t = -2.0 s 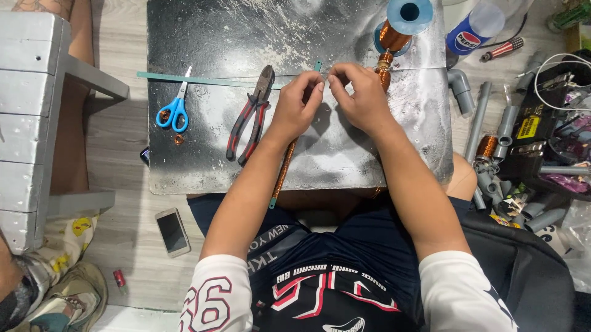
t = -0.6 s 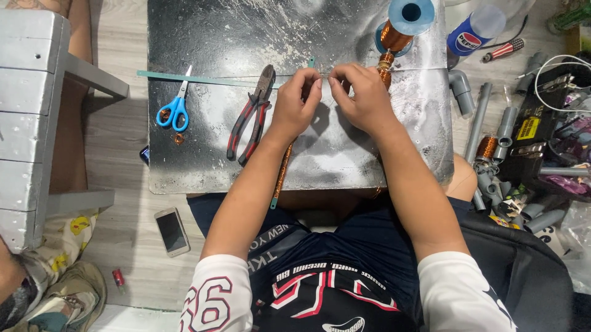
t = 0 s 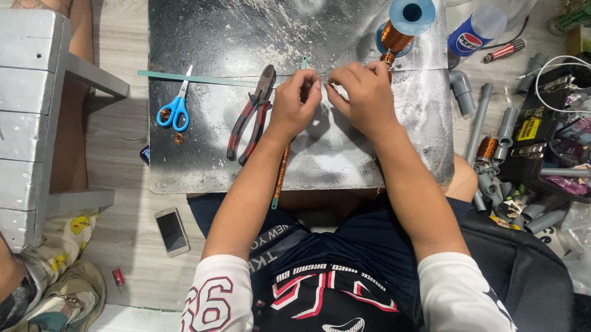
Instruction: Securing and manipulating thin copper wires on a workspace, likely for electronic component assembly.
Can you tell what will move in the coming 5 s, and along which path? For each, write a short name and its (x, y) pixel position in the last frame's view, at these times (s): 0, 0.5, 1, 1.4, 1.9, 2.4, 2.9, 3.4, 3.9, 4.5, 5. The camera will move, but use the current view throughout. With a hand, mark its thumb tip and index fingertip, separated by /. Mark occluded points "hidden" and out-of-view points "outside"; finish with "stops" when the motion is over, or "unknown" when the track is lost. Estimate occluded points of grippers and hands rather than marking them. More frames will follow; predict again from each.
thin copper wire: (323, 82) (322, 82) (321, 80) (314, 79) (332, 77) (330, 76) (331, 76) (338, 74) (330, 75) (330, 80) (337, 78)
left hand: (317, 86)/(318, 83) (318, 87)/(318, 84) (316, 86)/(315, 83) (306, 77)/(307, 80) (317, 88)/(327, 75) (321, 86)/(322, 85) (318, 79)/(315, 75) (318, 81)/(318, 79) (316, 80)/(315, 81) (326, 85)/(317, 80) (326, 91)/(328, 85)
right hand: (330, 82)/(333, 80) (329, 82)/(332, 78) (326, 83)/(327, 78) (333, 91)/(324, 90) (336, 88)/(330, 79) (344, 81)/(334, 72) (345, 80)/(343, 75) (358, 66)/(367, 82) (346, 87)/(347, 72) (338, 87)/(331, 80) (352, 77)/(344, 70)

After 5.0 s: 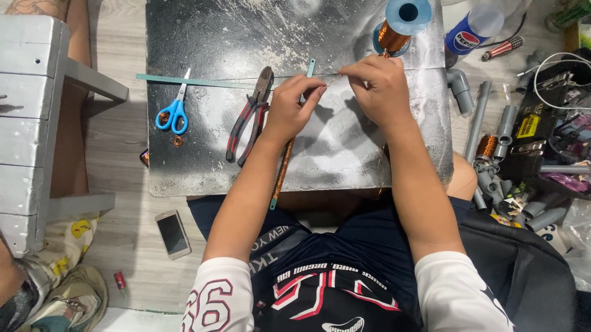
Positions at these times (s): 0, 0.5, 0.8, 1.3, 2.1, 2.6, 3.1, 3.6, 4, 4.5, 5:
thin copper wire: (333, 78) (330, 81) (331, 84) (328, 84) (336, 79) (322, 81) stops
right hand: (348, 77)/(339, 71) (334, 81)/(336, 79) (336, 82)/(338, 79) (340, 84)/(339, 84) (344, 69)/(344, 66) (327, 85)/(330, 81) (329, 89)/(329, 88) (331, 83)/(330, 83) (330, 88)/(328, 88) (328, 80)/(327, 80) (326, 84)/(328, 79)

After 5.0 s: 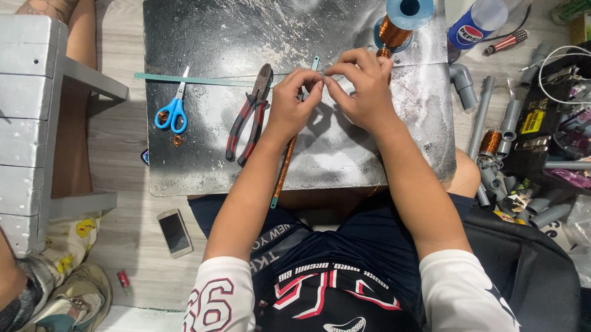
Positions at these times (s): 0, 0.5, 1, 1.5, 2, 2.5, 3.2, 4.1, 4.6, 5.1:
thin copper wire: (324, 77) (325, 82) (327, 85) (328, 87) (328, 83) (326, 87) (333, 90) (332, 93) (341, 84) (340, 77)
left hand: (320, 86)/(322, 82) (320, 92)/(322, 86) (322, 92)/(324, 88) (319, 86)/(320, 83) (321, 91)/(321, 83) (321, 95)/(322, 92) (324, 91)/(324, 86) (324, 103)/(326, 100) (328, 95)/(331, 93) (328, 88)/(329, 82)
right hand: (326, 80)/(328, 75) (327, 84)/(329, 81) (331, 87)/(332, 85) (336, 92)/(337, 90) (336, 76)/(338, 73) (330, 86)/(331, 82) (341, 83)/(342, 87) (334, 93)/(336, 89) (350, 78)/(351, 81) (352, 73)/(352, 82)

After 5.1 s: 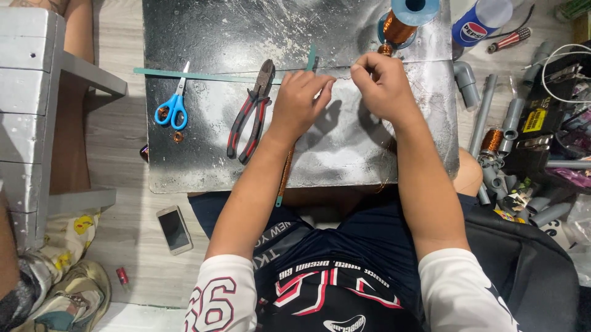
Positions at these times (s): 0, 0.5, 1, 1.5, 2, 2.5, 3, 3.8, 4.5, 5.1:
thin copper wire: (343, 75) (332, 75) (330, 75) (333, 73) (328, 74) (326, 75) (324, 75) (325, 75) (326, 81) (316, 78)
left hand: (330, 85)/(331, 79) (322, 79)/(326, 79) (322, 80)/(327, 82) (326, 84)/(329, 78) (319, 78)/(323, 79) (321, 81)/(323, 83) (317, 79)/(320, 84) (319, 81)/(321, 76) (319, 86)/(325, 83) (310, 75)/(312, 80)
right hand: (355, 71)/(355, 80) (339, 79)/(341, 74) (337, 79)/(338, 74) (338, 76)/(338, 73) (339, 77)/(339, 74) (334, 74)/(336, 72) (334, 71)/(335, 75) (331, 80)/(329, 73) (330, 87)/(327, 86) (323, 83)/(324, 78)

